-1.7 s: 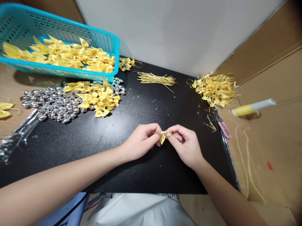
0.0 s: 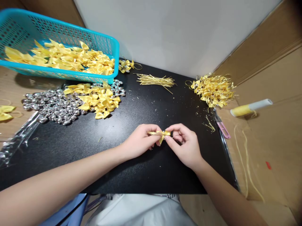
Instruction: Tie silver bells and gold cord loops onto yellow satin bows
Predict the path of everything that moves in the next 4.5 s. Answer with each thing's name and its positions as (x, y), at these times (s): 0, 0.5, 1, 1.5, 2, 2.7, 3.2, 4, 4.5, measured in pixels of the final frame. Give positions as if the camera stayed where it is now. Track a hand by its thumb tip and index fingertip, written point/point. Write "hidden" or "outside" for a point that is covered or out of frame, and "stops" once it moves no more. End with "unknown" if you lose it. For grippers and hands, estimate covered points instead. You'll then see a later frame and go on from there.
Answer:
yellow satin bow with bell and gold cord: (162, 136) (160, 129) (160, 129) (159, 133) (158, 133) (158, 130) (160, 129) (160, 136) (161, 133)
left hand: (164, 135)/(161, 142) (158, 131)/(156, 135) (158, 131)/(156, 136) (158, 127)/(148, 135) (166, 136)/(162, 140) (163, 132)/(163, 121) (167, 131)/(166, 121) (167, 135)/(163, 137) (169, 136)/(169, 133)
right hand: (168, 136)/(167, 133) (187, 140)/(187, 140) (185, 138)/(185, 133) (170, 130)/(170, 133) (176, 126)/(175, 127) (168, 130)/(166, 133) (168, 128)/(167, 130) (167, 129)/(167, 131) (173, 129)/(170, 130)

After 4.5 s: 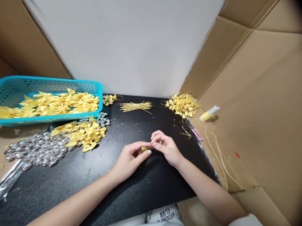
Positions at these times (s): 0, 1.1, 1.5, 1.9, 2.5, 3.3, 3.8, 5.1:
yellow satin bow with bell and gold cord: (144, 150) (135, 156) (136, 155) (135, 154) (135, 154) (137, 153) (139, 153) (140, 160)
pink thread snips: (196, 132) (198, 125) (151, 145) (146, 145) (145, 144) (145, 143) (149, 142) (157, 146)
left hand: (151, 152)/(152, 149) (139, 141)/(141, 143) (136, 137)/(141, 140) (136, 135)/(141, 138) (136, 134)/(141, 135) (135, 133)/(144, 135) (141, 138)/(138, 145) (145, 146)/(148, 155)
right hand: (151, 144)/(152, 146) (195, 126)/(195, 127) (151, 148)/(155, 154) (143, 146)/(146, 151) (141, 145)/(145, 151) (144, 142)/(146, 151) (147, 139)/(150, 148) (155, 147)/(159, 154)

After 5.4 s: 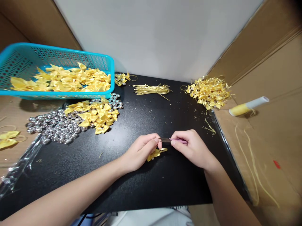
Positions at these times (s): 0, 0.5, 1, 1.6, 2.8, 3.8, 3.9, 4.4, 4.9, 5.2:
yellow satin bow with bell and gold cord: (155, 153) (153, 157) (155, 154) (156, 152) (154, 141) (150, 141) (151, 141) (153, 146) stops
pink thread snips: (174, 141) (175, 139) (175, 140) (174, 137) (188, 133) (167, 135) (167, 135) (167, 138) stops
left hand: (159, 138)/(159, 151) (163, 142)/(154, 157) (164, 142)/(153, 153) (159, 137)/(152, 151) (164, 142)/(167, 138) (156, 126)/(154, 128) (157, 127)/(154, 129) (158, 133)/(154, 135) stops
right hand: (170, 142)/(174, 149) (172, 141)/(174, 145) (172, 142)/(175, 148) (172, 140)/(172, 141) (167, 136)/(167, 138) (163, 136)/(163, 139) (163, 136)/(164, 139) (163, 138)/(166, 145) (163, 138)/(167, 146) (163, 137)/(168, 146)

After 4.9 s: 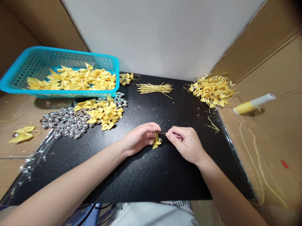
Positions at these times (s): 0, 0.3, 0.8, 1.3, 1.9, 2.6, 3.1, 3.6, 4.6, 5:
pink thread snips: (170, 134) (170, 134) (179, 130) (187, 125) (182, 127) (183, 126) (181, 128) (182, 127) (172, 134) (174, 147)
left hand: (161, 129)/(158, 132) (160, 129)/(157, 132) (167, 132)/(160, 139) (168, 133)/(163, 139) (167, 137)/(162, 142) (163, 131)/(160, 138) (163, 138)/(163, 143) (149, 122)/(149, 130) (166, 136)/(159, 143) (160, 125)/(155, 133)
right hand: (166, 134)/(170, 142) (166, 134)/(171, 142) (164, 131)/(162, 128) (171, 126)/(169, 128) (168, 130)/(166, 132) (168, 130)/(167, 132) (167, 132)/(167, 135) (167, 132)/(167, 134) (162, 145)/(167, 148) (165, 139)/(161, 139)

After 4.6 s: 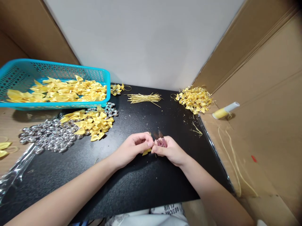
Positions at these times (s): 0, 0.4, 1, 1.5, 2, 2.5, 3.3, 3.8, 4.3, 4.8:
pink thread snips: (160, 140) (163, 153) (194, 117) (212, 128) (215, 133) stops
left hand: (155, 143)/(149, 149) (150, 132)/(145, 140) (149, 133)/(142, 141) (149, 135)/(141, 142) (152, 145)/(146, 151) (151, 146)/(146, 152) (141, 133)/(136, 137) (139, 131)/(132, 139) (139, 129)/(133, 139) (139, 129)/(135, 138)
right hand: (150, 151)/(156, 153) (155, 146)/(151, 145) (195, 118)/(192, 116) (213, 129)/(213, 127) (149, 155)/(148, 155) (155, 153)/(155, 150) (238, 134)/(237, 137) (229, 134)/(227, 135) stops

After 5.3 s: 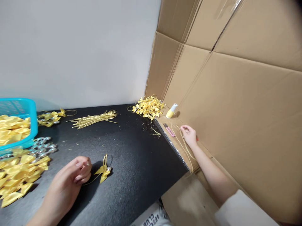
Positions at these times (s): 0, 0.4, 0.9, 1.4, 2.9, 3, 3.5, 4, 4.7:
yellow satin bow with bell and gold cord: (104, 171) (104, 171) (105, 177) (99, 176) (108, 167) (106, 167) (104, 168) (107, 163) (108, 168)
left hand: (90, 159)/(86, 171) (85, 159)/(83, 168) (80, 161)/(77, 169) (92, 161)/(96, 159) (107, 166)/(106, 166) (105, 163)/(107, 159) (106, 163)/(109, 163) (106, 162)/(107, 163) (106, 163)/(108, 165)
right hand: (180, 128)/(180, 128) (186, 124)/(185, 125) (98, 185)/(98, 177) (98, 172)/(97, 176) (107, 157)/(107, 161) (108, 158)/(108, 162) (103, 163)/(105, 166) (108, 159)/(104, 160) (108, 162)/(110, 162)

